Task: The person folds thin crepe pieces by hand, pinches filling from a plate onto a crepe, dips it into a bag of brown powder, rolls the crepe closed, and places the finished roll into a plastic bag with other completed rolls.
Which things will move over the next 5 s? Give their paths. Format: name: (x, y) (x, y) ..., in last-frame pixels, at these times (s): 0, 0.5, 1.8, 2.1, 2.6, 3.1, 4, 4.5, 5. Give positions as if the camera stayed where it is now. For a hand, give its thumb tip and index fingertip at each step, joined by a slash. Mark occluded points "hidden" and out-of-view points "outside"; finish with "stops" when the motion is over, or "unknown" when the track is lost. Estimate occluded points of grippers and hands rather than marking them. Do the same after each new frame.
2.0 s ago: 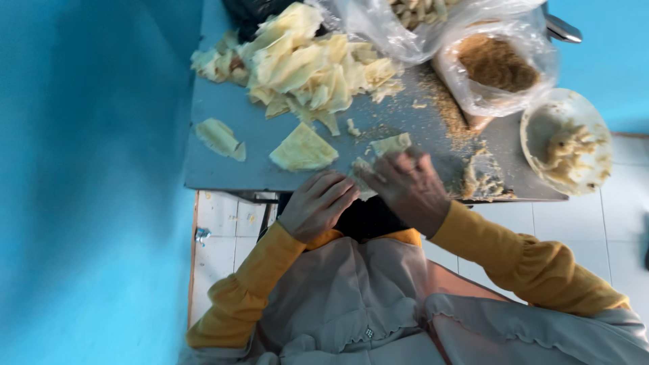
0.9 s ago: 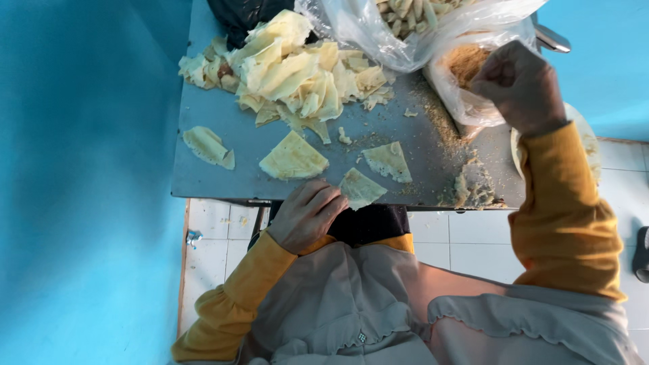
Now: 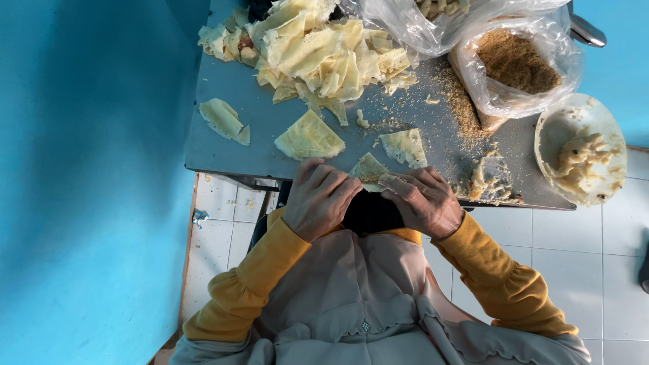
thin triangular crepe piece: (369, 172) (370, 172) (368, 166) (372, 164) (371, 162) (366, 167) (364, 150) hidden hidden
left hand: (359, 187)/(356, 180) (352, 192)/(357, 179) (362, 183)/(366, 174) (363, 177)/(365, 167) (359, 178)/(363, 168) (353, 192)/(361, 173) (369, 183)/(354, 142) (351, 169)/(348, 137) (381, 161)/(385, 156)
right hand: (391, 195)/(390, 180) (392, 196)/(387, 182) (384, 178)/(386, 148) (381, 178)/(381, 151) (383, 181)/(379, 159) (380, 182)/(382, 156) (392, 182)/(373, 148) (388, 113)/(396, 91) (488, 125)/(498, 101)

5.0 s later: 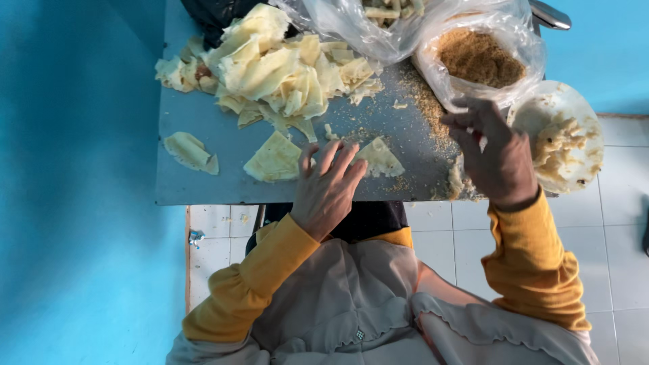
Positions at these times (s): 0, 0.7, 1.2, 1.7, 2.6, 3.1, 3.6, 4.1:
thin triangular crepe piece: (379, 158) (379, 158) (379, 158) (369, 187) (362, 191) (361, 181) (364, 186) (367, 187)
left hand: (355, 173)/(359, 167) (344, 189)/(340, 178) (350, 190)/(339, 187) (355, 188)/(347, 188) (357, 195)/(362, 181) (357, 193)/(360, 179) (353, 170)/(355, 166) (354, 178)/(356, 170)
right hand: (455, 126)/(461, 103) (455, 77)/(482, 37) (370, 179)/(372, 170) (392, 179)/(396, 160) (374, 199)/(377, 166) (382, 182)/(374, 157) (376, 168)/(370, 138) (380, 172)/(371, 137)

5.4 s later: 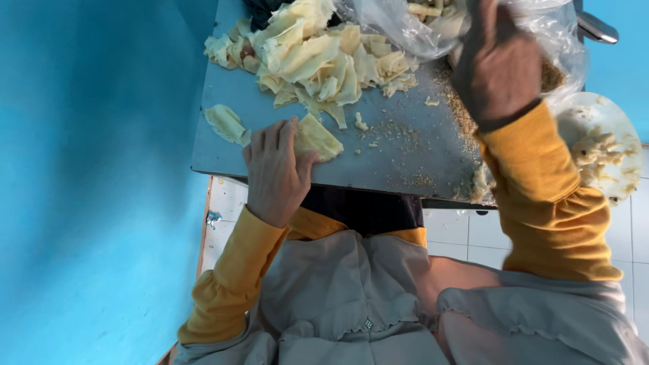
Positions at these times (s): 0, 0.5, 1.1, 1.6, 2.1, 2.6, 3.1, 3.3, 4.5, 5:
thin triangular crepe piece: (317, 139) (305, 139) (408, 111) (391, 173) (393, 174) (393, 174) (391, 175) (388, 175) (380, 178) (389, 174)
left hand: (315, 154)/(295, 118) (316, 165)/(290, 118) (308, 144)/(286, 109) (370, 192)/(376, 179) (371, 191)/(376, 181) (371, 192)/(378, 181) (368, 194)/(377, 183) (368, 193)/(374, 184) (367, 194)/(369, 183) (369, 190)/(368, 184)
right hand: (470, 26)/outside (322, 141)/(315, 105) (438, 117)/(444, 90) (472, 167)/(458, 160) (505, 192)/(482, 171) (425, 183)/(406, 155) (413, 174)/(399, 151) (416, 195)/(398, 176) (386, 178)/(386, 164) (410, 197)/(406, 181)

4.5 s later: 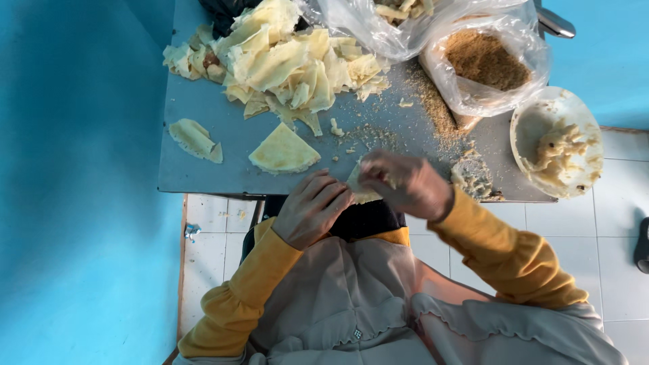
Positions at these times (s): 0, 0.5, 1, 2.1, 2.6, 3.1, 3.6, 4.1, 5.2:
left hand: (348, 201)/(349, 190) (350, 197)/(348, 191) (357, 207)/(362, 194) (363, 197)/(365, 184) (365, 176)/(357, 171) (362, 177)/(361, 173) (355, 192)/(355, 182) (358, 193)/(347, 167) (263, 163)/(260, 135)
right hand: (366, 184)/(365, 169) (392, 200)/(386, 186) (393, 201)/(382, 197) (379, 194)/(382, 161) (375, 177)/(369, 133) (379, 177)/(376, 125) (378, 186)/(378, 144) (381, 200)/(373, 159) (331, 109)/(316, 99)

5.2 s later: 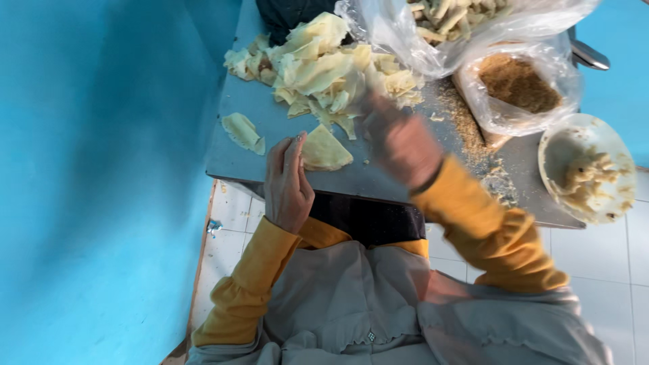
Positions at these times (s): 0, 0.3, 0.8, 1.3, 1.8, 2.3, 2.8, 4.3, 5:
thin triangular crepe piece: (326, 149) (326, 149) (316, 147) (316, 145) (351, 116) (390, 174) (399, 178) stops
left hand: (300, 159)/(301, 133) (297, 159)/(300, 141) (315, 158)/(305, 145) (324, 161)/(303, 145) (317, 156)/(303, 135) (366, 197)/(369, 176) (378, 202)/(381, 188) (375, 204)/(383, 188) (372, 199)/(375, 184)
right hand: (368, 114)/(358, 102) (326, 152)/(320, 107) (331, 148)/(320, 102) (330, 152)/(323, 108) (369, 113)/(374, 86) (403, 191)/(402, 163) (524, 204)/(493, 189) (418, 190)/(397, 168) (502, 82)/(498, 79)

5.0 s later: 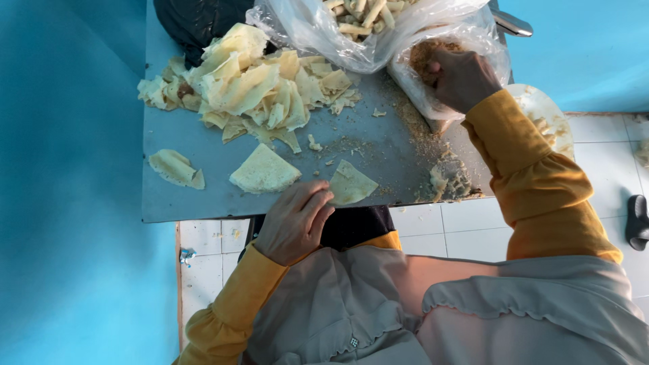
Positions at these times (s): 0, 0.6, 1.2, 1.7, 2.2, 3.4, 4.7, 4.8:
thin triangular crepe piece: (350, 184) (340, 181) (352, 183) (348, 183) (348, 178) (348, 180) (345, 148) (343, 144)
left hand: (330, 209)/(329, 195) (331, 201)/(318, 190) (343, 201)/(340, 189) (338, 205)/(345, 188) (335, 192)/(341, 181) (336, 179)/(339, 175) (339, 180)/(326, 155) (349, 179)/(326, 148)
right hand: (436, 64)/(433, 62) (350, 196)/(336, 183) (370, 182)/(367, 158) (367, 193)/(357, 171) (350, 186)/(344, 143) (358, 176)/(347, 140) (363, 187)/(350, 150) (370, 185)/(351, 145)

